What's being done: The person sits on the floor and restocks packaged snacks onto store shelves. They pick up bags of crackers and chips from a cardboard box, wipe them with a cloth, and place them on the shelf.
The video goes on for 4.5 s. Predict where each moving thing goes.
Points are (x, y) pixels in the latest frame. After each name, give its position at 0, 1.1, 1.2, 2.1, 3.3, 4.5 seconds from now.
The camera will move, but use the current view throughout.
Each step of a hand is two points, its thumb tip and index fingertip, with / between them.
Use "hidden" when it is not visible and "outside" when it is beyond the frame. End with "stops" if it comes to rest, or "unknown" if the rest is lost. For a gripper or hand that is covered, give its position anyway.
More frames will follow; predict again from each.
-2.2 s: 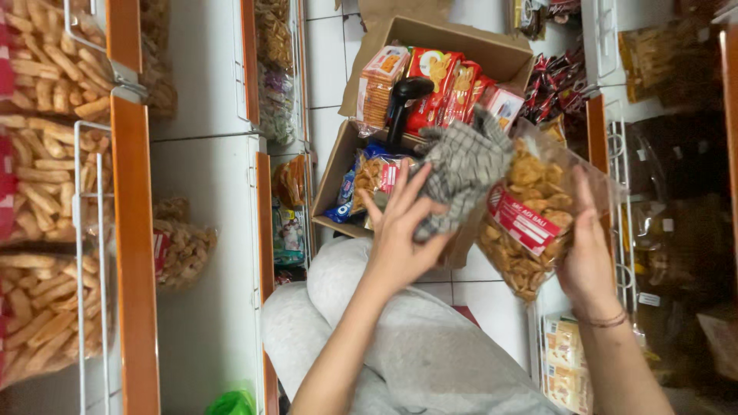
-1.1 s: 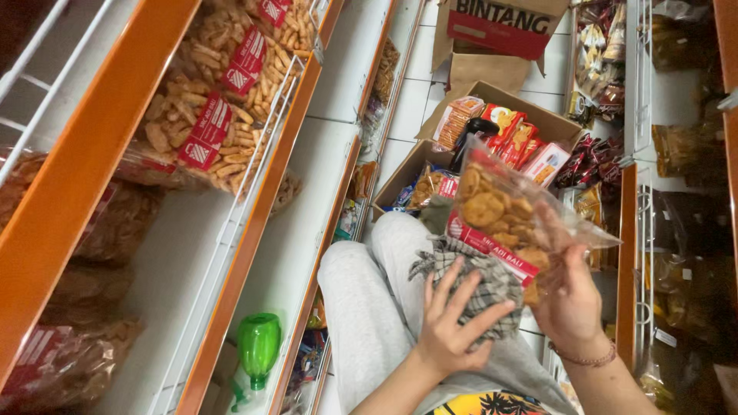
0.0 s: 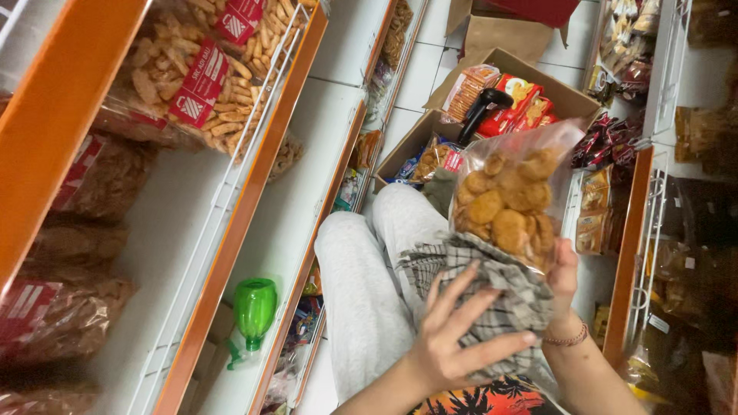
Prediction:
clear bag of round chips with red label: (505, 213) (575, 236) (557, 232) (400, 255) (169, 363) (120, 330)
grey checkered cloth: (490, 294) (469, 181) (479, 185) (484, 177) stops
left hand: (512, 360)/(527, 338) (499, 172)/(478, 149) (508, 187)/(500, 172) (391, 306)/(371, 268) outside outside
right hand: (539, 241)/(511, 212) (603, 241)/(579, 216) (573, 234)/(571, 207) (454, 257)/(453, 230) (173, 380)/(130, 369) (117, 322)/(111, 303)

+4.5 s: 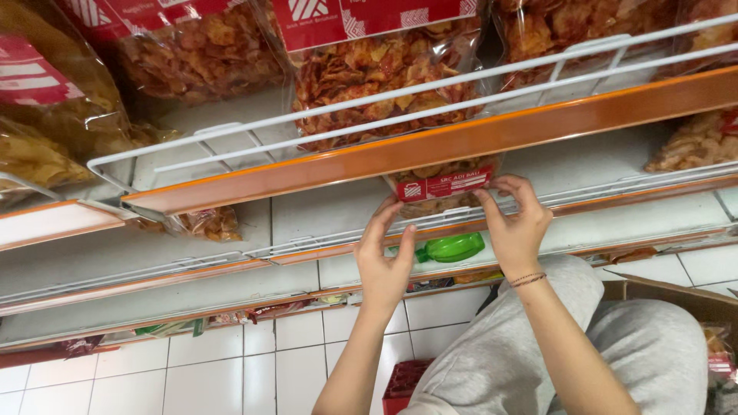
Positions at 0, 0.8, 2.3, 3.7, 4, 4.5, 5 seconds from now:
clear bag of round chips with red label: (717, 352) (717, 352) (722, 389) (731, 364) outside (608, 300) (620, 277)
left hand: (411, 227)/(401, 203) (563, 316)/(570, 301) (632, 317)/(629, 289) (687, 379)/(663, 321) (552, 322)/(636, 310) (554, 350)/(567, 312) (563, 318)/(538, 251)
right hand: (481, 191)/(498, 179) (633, 308)/(662, 296) (661, 358)/(665, 356) outside outside (725, 378)/outside (628, 328)/(684, 277)

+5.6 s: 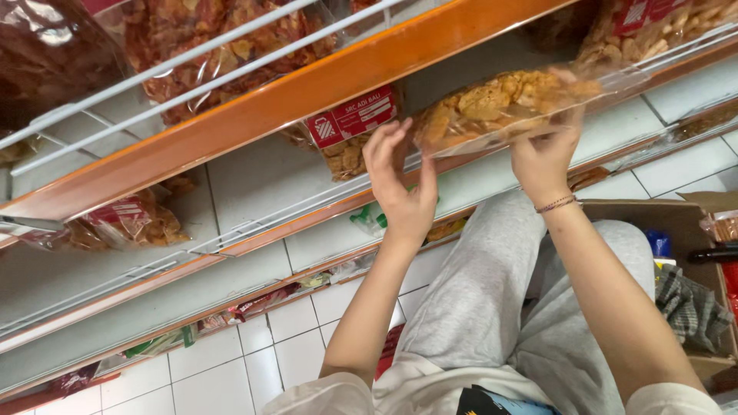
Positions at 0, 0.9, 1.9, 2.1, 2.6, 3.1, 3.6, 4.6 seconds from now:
clear bag of round chips with red label: (502, 110) (475, 94) (453, 103) (459, 96) stops
olive green cloth: (651, 275) (651, 275) (651, 275) (651, 275) (651, 275) (651, 275) (651, 275) (669, 275)
left hand: (427, 155)/(403, 133) (454, 164)/(433, 119) (458, 166)/(433, 122) (460, 169)/(441, 130) (572, 225)/(582, 196) (672, 263)/(693, 244) (664, 281)/(680, 266) (660, 282)/(676, 267)
right hand: (508, 115)/(563, 78) (516, 101)/(527, 70) (458, 134)/(484, 85) (465, 136)/(488, 94) (643, 229)/(676, 211) (646, 306)/(669, 300) (643, 273)/(659, 257) (640, 299)/(661, 290)

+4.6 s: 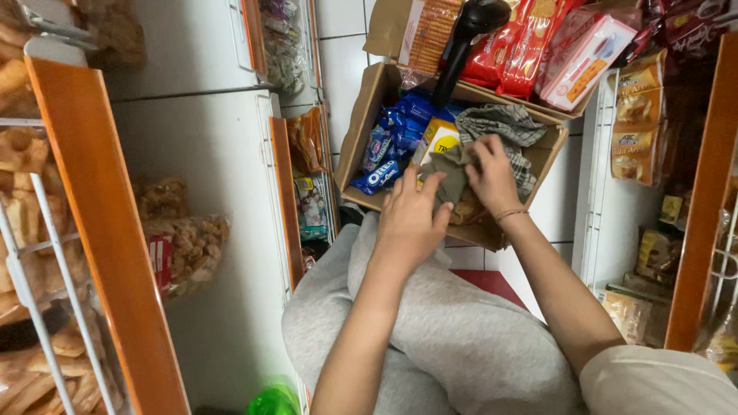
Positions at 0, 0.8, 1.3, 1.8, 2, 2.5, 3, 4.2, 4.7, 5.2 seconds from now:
clear bag of round chips with red label: (468, 205) (468, 205) (468, 205) (460, 196) (464, 195) (485, 220) outside outside outside outside
grey checkered cloth: (507, 133) (516, 107) (519, 119) (500, 137) stops
olive green cloth: (447, 175) (487, 148) (489, 141) hidden hidden hidden hidden hidden hidden hidden
left hand: (448, 207)/(440, 173) (450, 202)/(443, 171) (448, 202)/(439, 169) (445, 204)/(440, 171) (441, 201)/(435, 170) (487, 281)/(375, 171) outside outside outside outside
right hand: (469, 170)/(468, 148) (506, 147)/(522, 128) (501, 165)/(489, 137) (480, 184)/(477, 178) (483, 183)/(485, 177) (588, 202)/(588, 199) outside outside outside outside

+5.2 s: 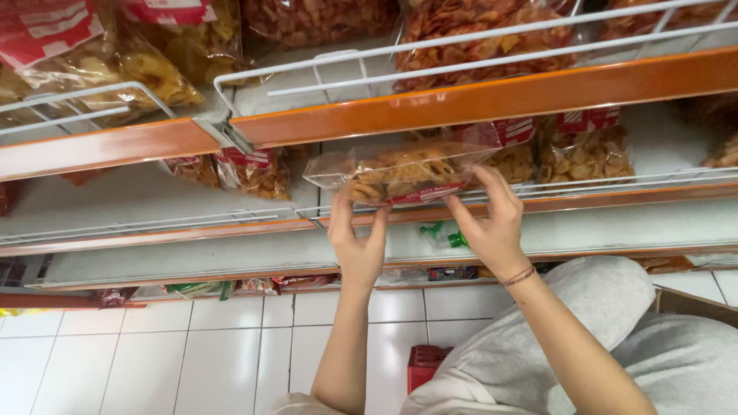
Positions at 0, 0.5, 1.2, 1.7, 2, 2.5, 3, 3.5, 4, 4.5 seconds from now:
clear bag of round chips with red label: (406, 175) (412, 174) (418, 169) (418, 183) (427, 175) (427, 175) hidden hidden hidden hidden
cardboard box with Oreo packs and yellow cartons: outside outside outside outside outside outside outside (734, 410) outside outside
left hand: (384, 208)/(361, 182) (390, 200)/(363, 173) (386, 194)/(370, 177) (390, 204)/(385, 178) (398, 204)/(400, 185) (583, 324)/(613, 316) (726, 367)/outside (712, 356)/(717, 351) (722, 359)/(723, 351) (695, 343)/(683, 323)
right hand: (450, 196)/(471, 169) (454, 194)/(468, 173) (449, 190)/(464, 169) (443, 193)/(459, 168) (498, 215)/(510, 195) outside outside outside outside outside

